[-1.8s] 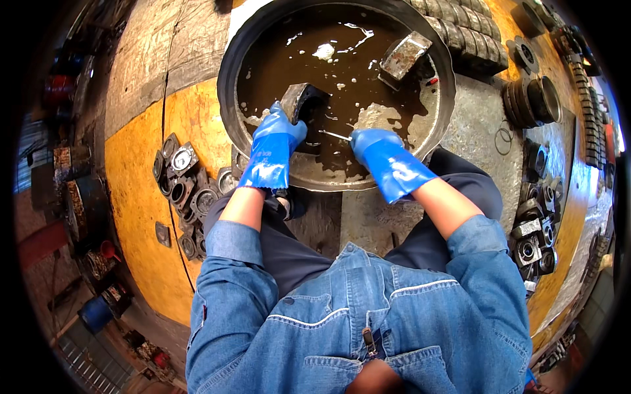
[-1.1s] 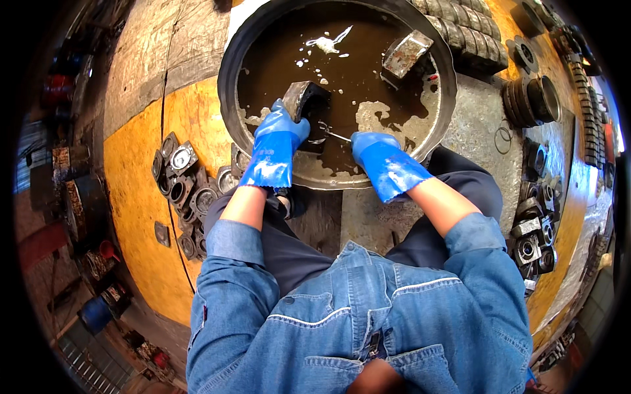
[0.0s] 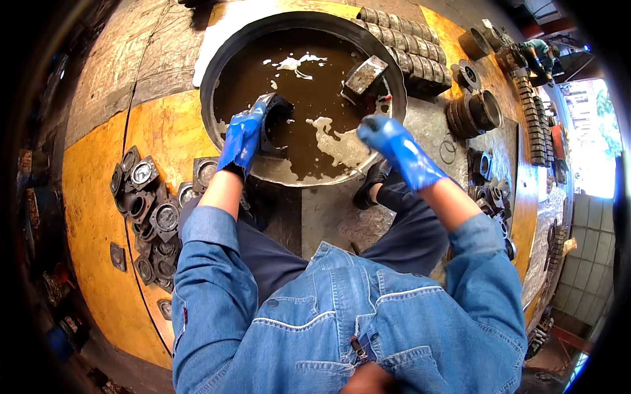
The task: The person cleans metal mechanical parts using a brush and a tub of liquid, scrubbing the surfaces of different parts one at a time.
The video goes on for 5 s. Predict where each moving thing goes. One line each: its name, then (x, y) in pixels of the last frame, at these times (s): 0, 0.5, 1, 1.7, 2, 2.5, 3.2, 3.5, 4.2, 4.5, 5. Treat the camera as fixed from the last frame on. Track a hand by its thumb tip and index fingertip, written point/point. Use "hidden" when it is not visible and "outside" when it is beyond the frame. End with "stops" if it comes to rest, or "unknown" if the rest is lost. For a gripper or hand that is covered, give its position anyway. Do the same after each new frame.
dark metal bearing housing: (274, 122) (279, 119) (270, 124) (267, 125) (268, 126) (269, 125) (273, 126) (269, 126) (270, 125) (265, 126) (256, 128)
red-handled brush: (380, 98) (391, 100) (323, 118) (284, 112) (302, 103) (302, 98) (302, 143) (310, 116) (322, 128) (298, 121) (272, 118)
left hand: (264, 102)/(268, 113) (261, 103)/(267, 112) (246, 118)/(246, 106) (245, 120)/(247, 107) (244, 120)/(245, 107) (250, 109)/(248, 112) (248, 120)/(250, 105) (250, 110)/(248, 115) (242, 119)/(249, 104) (239, 123)/(245, 106) (233, 126)/(238, 109)
right hand: (363, 133)/(365, 124) (379, 99)/(373, 108) (335, 101)/(325, 103) (284, 116)/(278, 113) (306, 96)/(302, 97) (318, 90)/(308, 91) (304, 145)/(305, 151) (319, 113)/(312, 122) (325, 122)/(320, 129) (311, 118)/(299, 114) (271, 111)/(263, 111)

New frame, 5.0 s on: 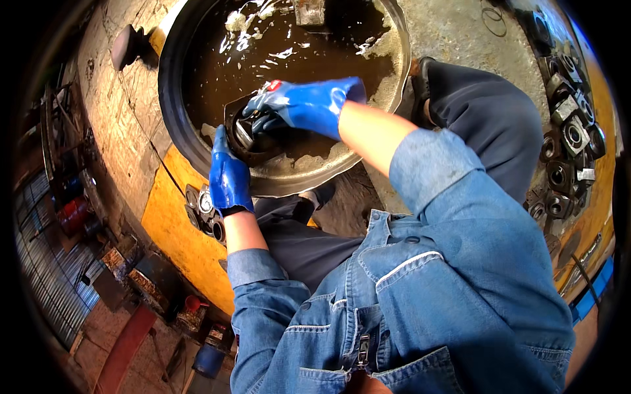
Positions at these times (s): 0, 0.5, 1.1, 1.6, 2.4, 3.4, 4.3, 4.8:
red-handled brush: (256, 113) (265, 143) (255, 122) (265, 111) (262, 128) (269, 109) (257, 124) (254, 131)
left hand: (229, 148)/(222, 128) (229, 140)/(225, 128) (236, 146)/(232, 119) (228, 143)/(223, 125) (228, 125)/(240, 119) (226, 125)/(240, 121) (222, 123)/(242, 122) (224, 122)/(244, 114)
right hand: (250, 107)/(243, 112) (287, 144)/(286, 135) (266, 130)/(262, 127) (275, 96)/(269, 100) (285, 140)/(284, 129) (271, 96)/(267, 97) (280, 142)/(279, 134) (279, 145)/(272, 139)

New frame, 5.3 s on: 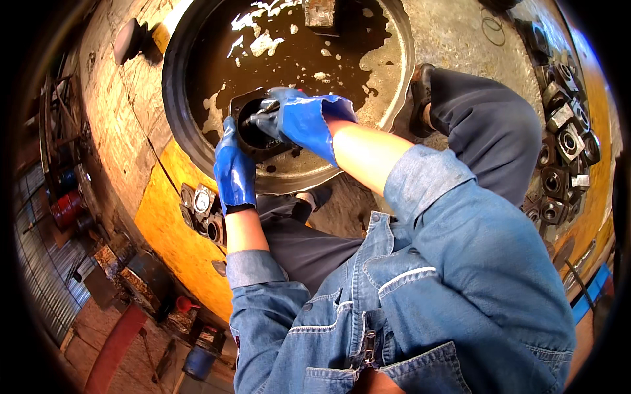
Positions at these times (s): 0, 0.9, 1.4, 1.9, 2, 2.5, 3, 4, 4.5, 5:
red-handled brush: (264, 112) hidden hidden (268, 106) (264, 112) (262, 107) (265, 109) (269, 112) (262, 107) (274, 140)
left hand: (233, 120)/(247, 117) (229, 117)/(249, 111) (231, 116)/(249, 112) (241, 122)/(241, 117) (237, 122)/(240, 116) (243, 135)/(236, 122) (230, 118)/(247, 112) (234, 119)/(248, 114) (230, 120)/(248, 117) (238, 118)/(246, 109)
right hand: (265, 117)/(268, 102) (301, 85)/(301, 77) (275, 135)/(277, 131) (262, 117)/(266, 111) (266, 115)/(269, 102) (263, 125)/(267, 108) (278, 137)/(280, 131) (267, 120)/(264, 113) (265, 123)/(263, 106) (296, 126)/(301, 127)

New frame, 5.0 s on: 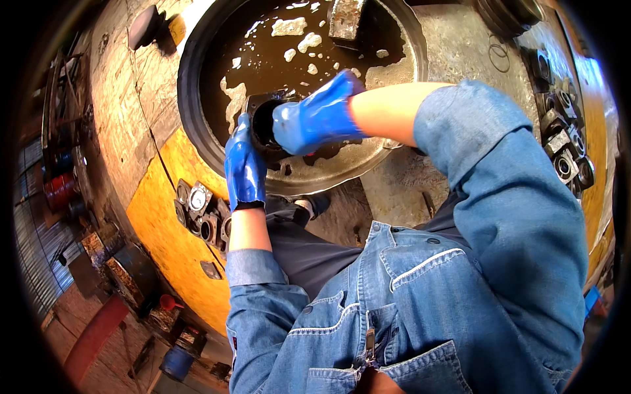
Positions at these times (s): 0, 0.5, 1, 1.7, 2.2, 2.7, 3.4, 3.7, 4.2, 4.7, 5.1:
dark metal bearing housing: (266, 124) (268, 117) (276, 121) (268, 121) (268, 118) (275, 122) (270, 118) (276, 113) (283, 106) (286, 99) (281, 104)
red-handled brush: (286, 140) (271, 131) (290, 105) (291, 139) (267, 128) (289, 99) (287, 128) (295, 117) (301, 95) (314, 98) (321, 94)
left hand: (256, 112)/(263, 105) (256, 115)/(261, 104) (258, 128)/(256, 108) (246, 111)/(263, 108) (252, 111)/(264, 110) (251, 119)/(256, 116) (261, 105)/(271, 109) (271, 106)/(276, 110) (280, 100)/(274, 108) (286, 93)/(278, 103) (283, 98)/(273, 107)
right hand: (309, 129)/(313, 130) (290, 141)/(287, 133) (294, 90)/(283, 98) (293, 141)/(293, 135) (279, 131)/(281, 127) (293, 84)/(284, 92) (290, 129)/(297, 122) (298, 119)/(303, 111) (294, 112)/(308, 107) (301, 100)/(298, 90) (311, 105)/(321, 99)

